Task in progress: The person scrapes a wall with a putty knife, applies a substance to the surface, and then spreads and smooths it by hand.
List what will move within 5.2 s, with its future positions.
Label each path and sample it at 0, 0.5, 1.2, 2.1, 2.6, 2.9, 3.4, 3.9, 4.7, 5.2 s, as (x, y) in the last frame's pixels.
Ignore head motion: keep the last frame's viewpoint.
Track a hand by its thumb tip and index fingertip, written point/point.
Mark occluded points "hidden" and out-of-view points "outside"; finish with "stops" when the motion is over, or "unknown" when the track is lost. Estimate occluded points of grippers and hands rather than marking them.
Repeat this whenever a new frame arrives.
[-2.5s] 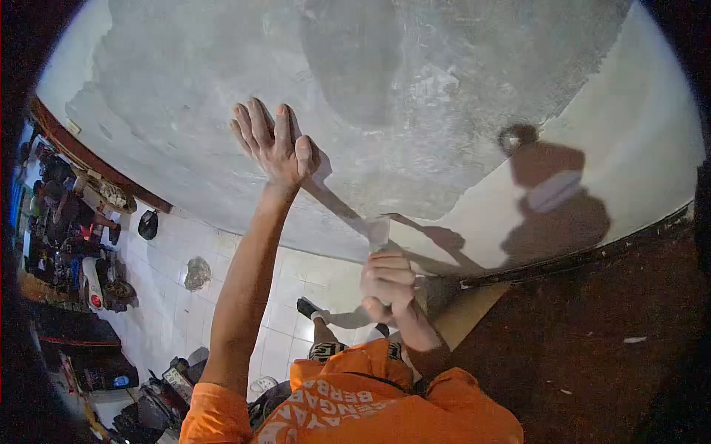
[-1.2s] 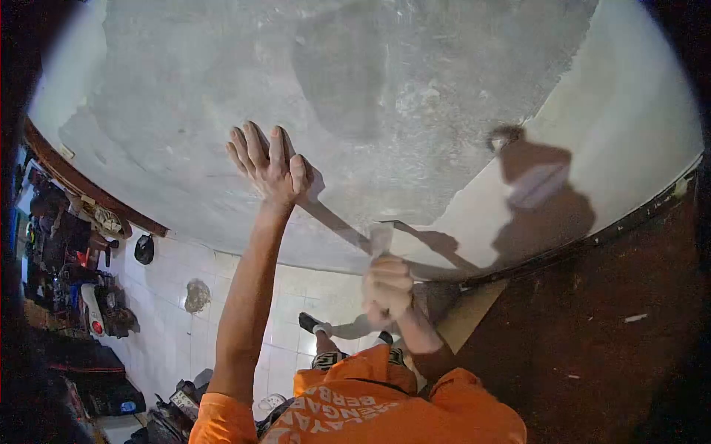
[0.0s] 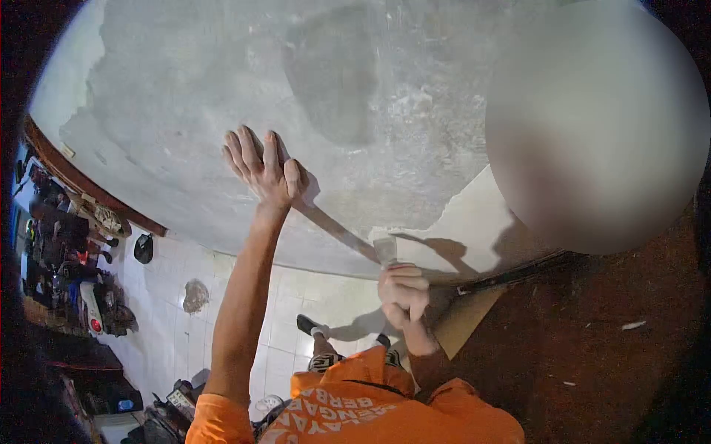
metal putty knife: (388, 258) (392, 248) (380, 248) (371, 246) (371, 253) (371, 248) (369, 250) (386, 247) (395, 256) (407, 252)
right hand: (384, 287)/(393, 295) (385, 264)/(388, 273) (365, 278)/(373, 280) (354, 300)/(363, 295) (351, 304)/(363, 302) (347, 291)/(361, 292) (348, 294)/(357, 293) (359, 289)/(373, 288) (376, 304)/(389, 300) (393, 275)/(396, 280)

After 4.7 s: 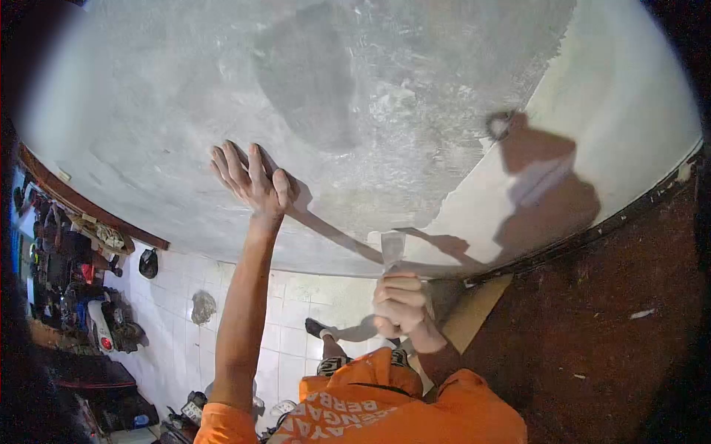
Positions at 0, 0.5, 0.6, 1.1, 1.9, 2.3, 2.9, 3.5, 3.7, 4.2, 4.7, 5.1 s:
metal putty knife: (392, 258) (405, 252) (405, 258) (408, 246) (409, 260) (409, 257) (409, 250) (388, 258) (379, 250) (382, 288) (389, 337) (344, 338)
right hand: (376, 307)/(389, 303) (392, 275)/(396, 280) (398, 295)/(401, 291) (403, 274)/(406, 275) (410, 287)/(408, 296) (401, 282)/(405, 287) (397, 287)/(406, 285) (376, 302)/(384, 297) (366, 285)/(375, 283) (377, 305)/(383, 303) (399, 359)/(397, 355) (365, 334)/(362, 325)

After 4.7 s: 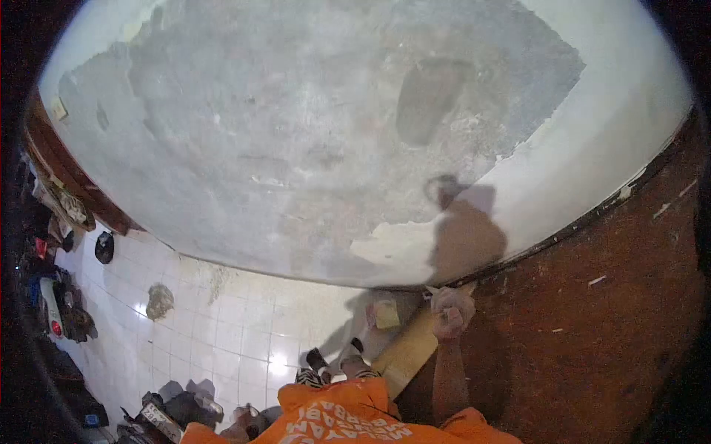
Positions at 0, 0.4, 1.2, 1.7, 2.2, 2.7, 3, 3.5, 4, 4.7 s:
metal putty knife: (435, 292) (428, 279) (379, 249) (366, 267) (366, 265) (369, 254) (366, 258) (382, 247) (384, 252) (385, 244)
left hand: (254, 402)/(255, 414) (267, 362)/(266, 354) (341, 254)/(345, 243) (342, 250)/(343, 241) stops
right hand: (450, 305)/(438, 310) (457, 265)/(436, 271) (418, 265)/(406, 271) (392, 279)/(391, 276) (393, 278)/(394, 276) (395, 262)/(395, 259) (386, 259)/(388, 263) (406, 257)/(407, 257) (402, 259)/(405, 262) (409, 251)/(411, 252)

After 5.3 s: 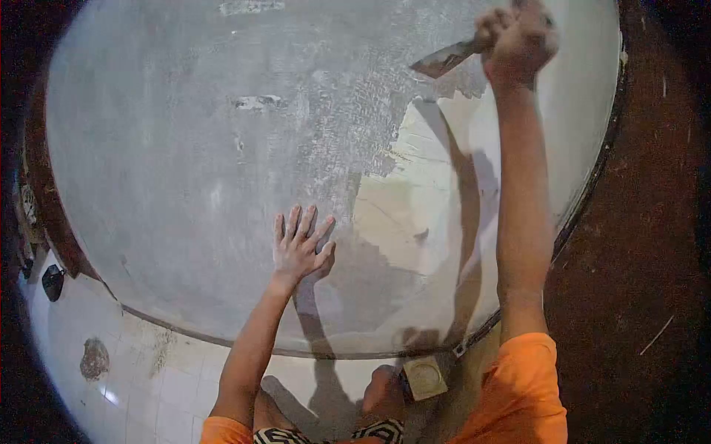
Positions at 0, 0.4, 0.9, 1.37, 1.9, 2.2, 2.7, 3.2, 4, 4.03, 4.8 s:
metal putty knife: (455, 54) (429, 72) (454, 42) (432, 74) (437, 73) (441, 63) (435, 53) (427, 82) (449, 62) (435, 77) (424, 87)
right hand: outside/(490, 18) outside/(467, 23) outside/(494, 7) outside/(475, 15) (481, 2)/(483, 25) outside/(484, 23) outside/(481, 1) (463, 3)/(464, 27) outside/(500, 28) (489, 2)/(490, 32) (469, 5)/(469, 33)

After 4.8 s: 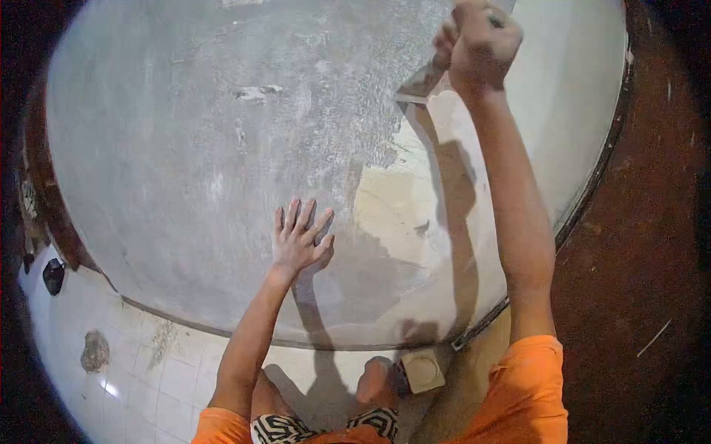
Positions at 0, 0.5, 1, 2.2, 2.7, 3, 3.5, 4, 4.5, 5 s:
metal putty knife: (427, 78) (417, 101) (451, 54) (440, 80) (423, 92) (427, 80) (419, 99) (447, 74) (413, 114) (426, 95)
right hand: outside/(472, 25) (440, 24)/(448, 45) outside/(507, 15) (479, 16)/(478, 38) (463, 18)/(466, 37) (473, 2)/(479, 29) (454, 23)/(464, 54) (514, 35)/(499, 40) (442, 33)/(441, 53) (470, 26)/(470, 52)

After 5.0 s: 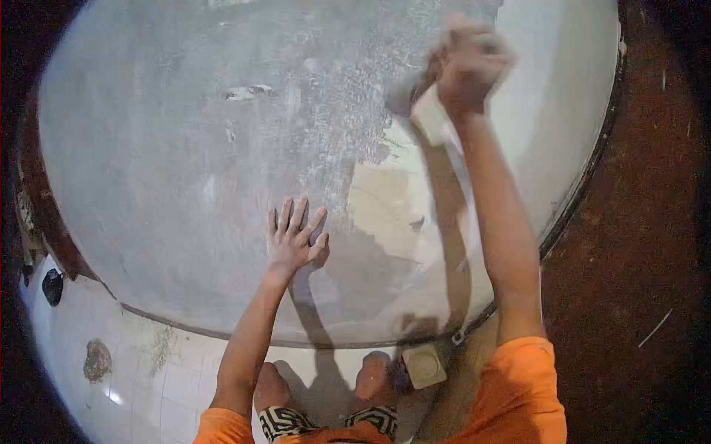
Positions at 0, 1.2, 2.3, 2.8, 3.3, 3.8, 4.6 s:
metal putty knife: (414, 89) (406, 105) (397, 93) (419, 82) (404, 118) (399, 126) (419, 101)
right hand: (458, 17)/(458, 43) (435, 25)/(439, 46) (423, 20)/(428, 43) (488, 11)/(486, 43) (441, 43)/(449, 71) (419, 55)/(416, 70) (487, 41)/(486, 63)

